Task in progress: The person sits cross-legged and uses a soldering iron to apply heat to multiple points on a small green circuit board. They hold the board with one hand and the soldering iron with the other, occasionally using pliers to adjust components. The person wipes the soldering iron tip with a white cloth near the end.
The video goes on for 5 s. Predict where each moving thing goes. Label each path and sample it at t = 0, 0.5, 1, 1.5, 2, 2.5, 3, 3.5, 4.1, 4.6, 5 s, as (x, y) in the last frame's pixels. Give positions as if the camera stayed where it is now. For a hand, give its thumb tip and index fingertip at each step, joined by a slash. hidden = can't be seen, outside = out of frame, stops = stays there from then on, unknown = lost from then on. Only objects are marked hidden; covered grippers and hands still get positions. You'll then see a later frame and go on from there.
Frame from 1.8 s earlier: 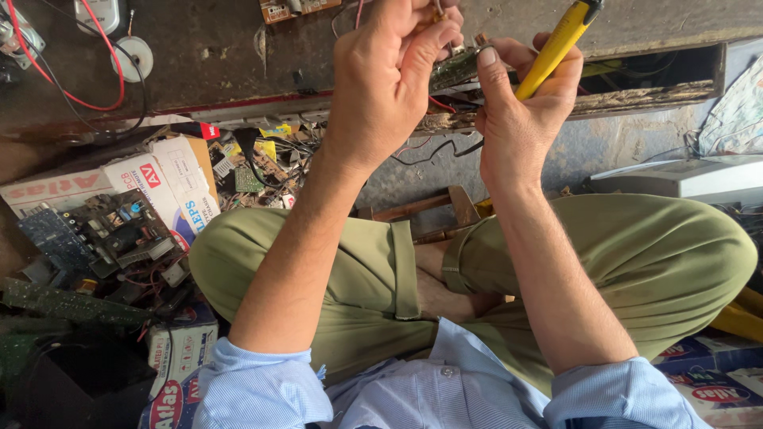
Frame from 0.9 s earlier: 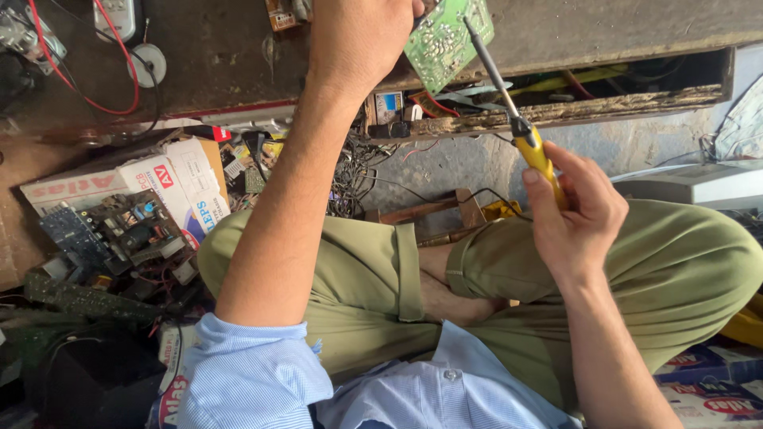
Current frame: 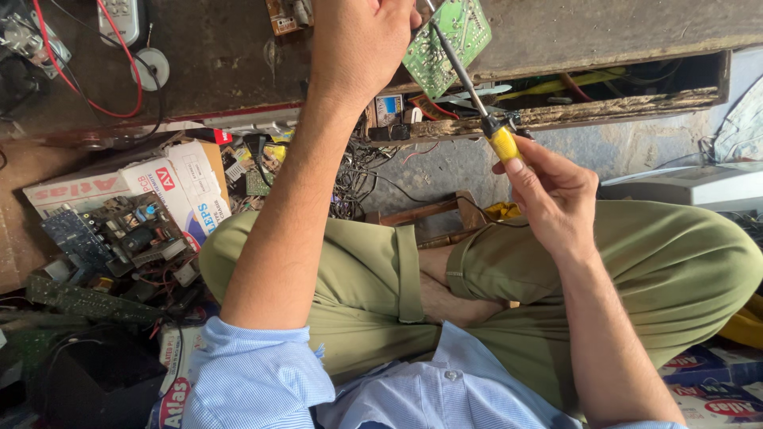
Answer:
yellow-handled soldering iron: (494, 129) (505, 130) (657, 136) (561, 142) (520, 135) (527, 135) (532, 136) (531, 135) (557, 140) (523, 141) (517, 138)
small green circuit board: (447, 46) (450, 48) (457, 52) (453, 55) (455, 55) (460, 58) (459, 57) (459, 56) (460, 58) (454, 56) (454, 54)
thin metal screwdriver with yellow grip: (428, 4) (424, 4) (434, 11) (435, 12) (435, 15) (443, 20) (440, 17) (440, 17) (443, 22) (434, 15) (433, 13)
left hand: outside outside outside outside/(422, 3) outside outside outside outside outside outside outside/(429, 2)
right hand: (513, 163)/(512, 136) (522, 164)/(527, 139) (637, 189)/(655, 162) (579, 178)/(595, 158) (540, 174)/(553, 149) (545, 179)/(556, 156) (551, 179)/(561, 157) (550, 175)/(559, 158) (573, 178)/(588, 157) (542, 176)/(549, 152) (539, 168)/(530, 146)

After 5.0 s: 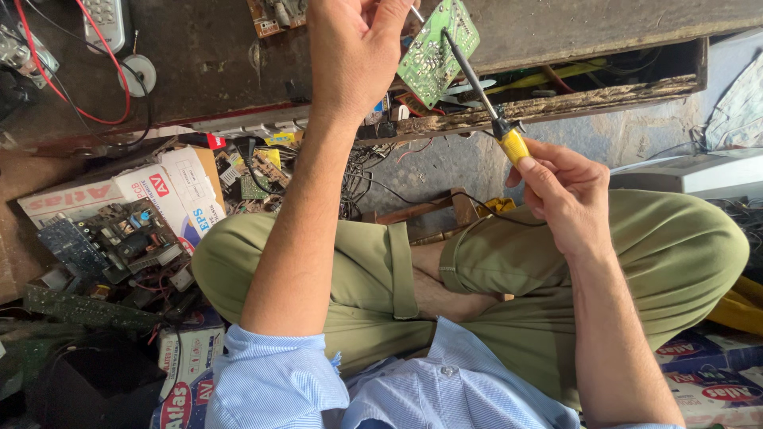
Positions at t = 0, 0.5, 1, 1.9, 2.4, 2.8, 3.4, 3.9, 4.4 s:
yellow-handled soldering iron: (503, 132) (569, 132) (697, 155) hidden hidden hidden hidden hidden hidden
thin metal screwdriver with yellow grip: (414, 11) (424, 15) (413, 82) (397, 175) (464, 171) (491, 158) (537, 136) (514, 112) (502, 108)
left hand: outside/(409, 0) outside outside (405, 186)/(391, 176) (469, 174)/(473, 167) (436, 109)/(431, 83) (408, 63)/(396, 18) (410, 67)/(397, 24) (406, 65)/(400, 22)
right hand: (526, 160)/(516, 139) (584, 175)/(597, 155) (643, 195)/(673, 170) (456, 92)/(462, 90) (498, 138)/(472, 135) (473, 27)/(469, 13) (610, 92)/(546, 103) (492, 110)/(527, 107) (481, 105)/(513, 105)

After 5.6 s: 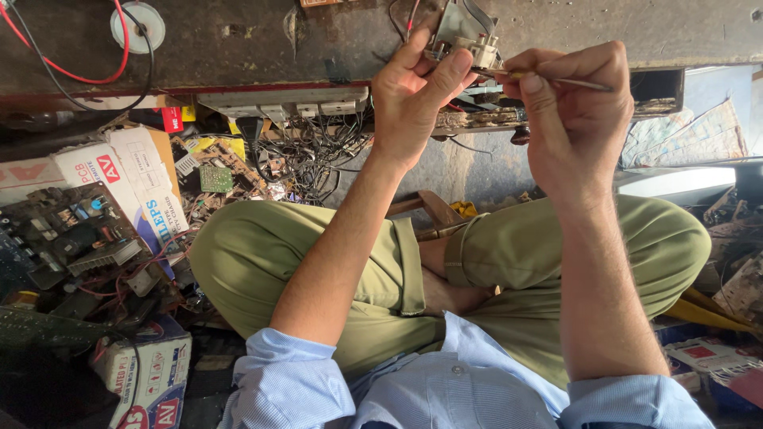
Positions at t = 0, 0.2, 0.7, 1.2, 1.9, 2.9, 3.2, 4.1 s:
yellow-handled soldering iron: hidden hidden hidden hidden hidden hidden (531, 153) (748, 54)
small green circuit board: (466, 50) (467, 50) (465, 47) (484, 93) (520, 112) (475, 85) (466, 72) (439, 86)
thin metal screwdriver with yellow grip: (539, 77) (542, 76) (541, 74) (596, 103) hidden hidden hidden hidden
left hand: (462, 63)/(449, 12) (460, 62)/(446, 11) (459, 60)/(444, 5) (475, 112)/(456, 71) (539, 149)/(526, 97) (442, 26)/(482, 45) (425, 31)/(465, 33) (398, 11)/(450, 38)
right hand: (527, 71)/(552, 69) (529, 68)/(557, 69) (534, 64)/(559, 65) (601, 85)/(641, 77) (542, 142)/(539, 82) (451, 94)/(451, 90) (528, 146)/(507, 156) outside/(758, 66)

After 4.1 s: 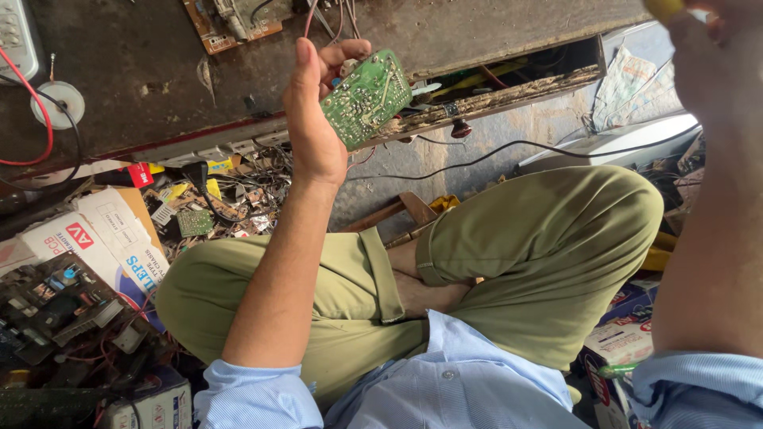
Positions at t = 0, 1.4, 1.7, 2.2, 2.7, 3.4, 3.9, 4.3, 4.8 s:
yellow-handled soldering iron: (663, 7) (473, 153) (474, 150) (466, 143) (454, 149) (441, 146) (436, 149) (439, 153) (443, 155)
left hand: (295, 42)/(361, 53) (313, 42)/(375, 65) (317, 37)/(378, 67) (337, 15)/(372, 57) (351, 17)/(342, 84) (334, 15)/(354, 68) (318, 11)/(354, 56) (319, 30)/(356, 55) (318, 17)/(352, 58)
right hand: (681, 23)/(675, 16) (491, 176)/(497, 151) (492, 172)/(497, 149) (484, 165)/(486, 146) (468, 170)/(470, 151) (457, 168)/(457, 148) (453, 170)/(452, 154) (457, 176)/(456, 161) (460, 178)/(461, 161)

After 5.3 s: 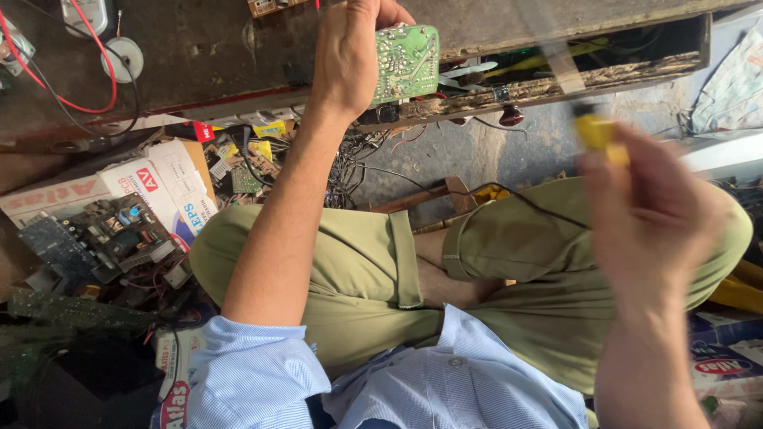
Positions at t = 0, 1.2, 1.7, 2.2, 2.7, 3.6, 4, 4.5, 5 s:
yellow-handled soldering iron: (589, 122) (482, 133) (651, 136) (495, 142) (482, 137) (581, 116) (524, 149) (490, 138) (484, 135)
small green circuit board: (404, 63) (410, 68) (401, 47) (411, 35) (412, 33) (408, 33) (412, 26) (418, 23) (419, 22)
left hand: outside/(405, 35) (365, 2)/(410, 34) outside/(364, 23) (344, 8)/outside (343, 15)/outside (351, 0)/outside (375, 6)/outside (382, 16)/outside (383, 15)/outside
right hand: (595, 159)/(612, 134) (500, 161)/(506, 139) (630, 170)/(656, 148) (512, 173)/(521, 149) (497, 168)/(503, 146) (591, 148)/(611, 127) (541, 178)/(550, 159) (504, 168)/(514, 147) (500, 166)/(503, 144)

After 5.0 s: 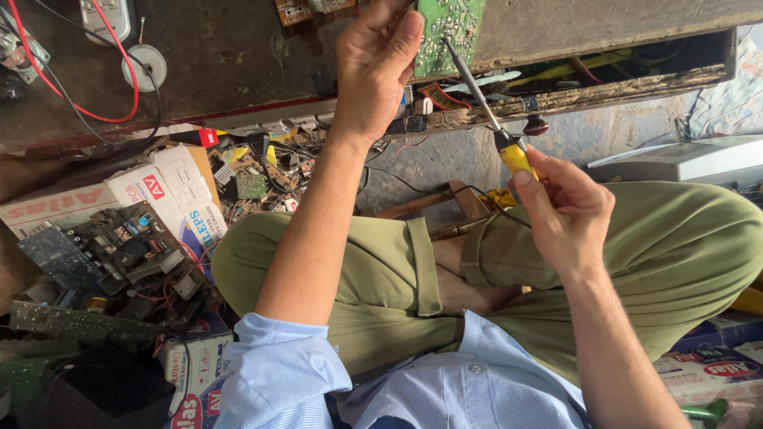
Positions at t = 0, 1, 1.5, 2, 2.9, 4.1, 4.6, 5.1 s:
yellow-handled soldering iron: (507, 144) (608, 102) (679, 73) (523, 141) (611, 146) (517, 139) (722, 156) (548, 136)
left hand: (413, 25)/(422, 1) (418, 42)/outside (413, 40)/outside (415, 43)/outside (418, 41)/(419, 2) (419, 41)/(423, 21) (420, 38)/(422, 20) (421, 35)/(417, 22)
right hand: (523, 175)/(526, 154) outside (686, 100)/(695, 82) (537, 170)/(549, 148) (609, 181)/(621, 154) (534, 168)/(537, 149) (678, 174)/(681, 162) (572, 168)/(584, 148)

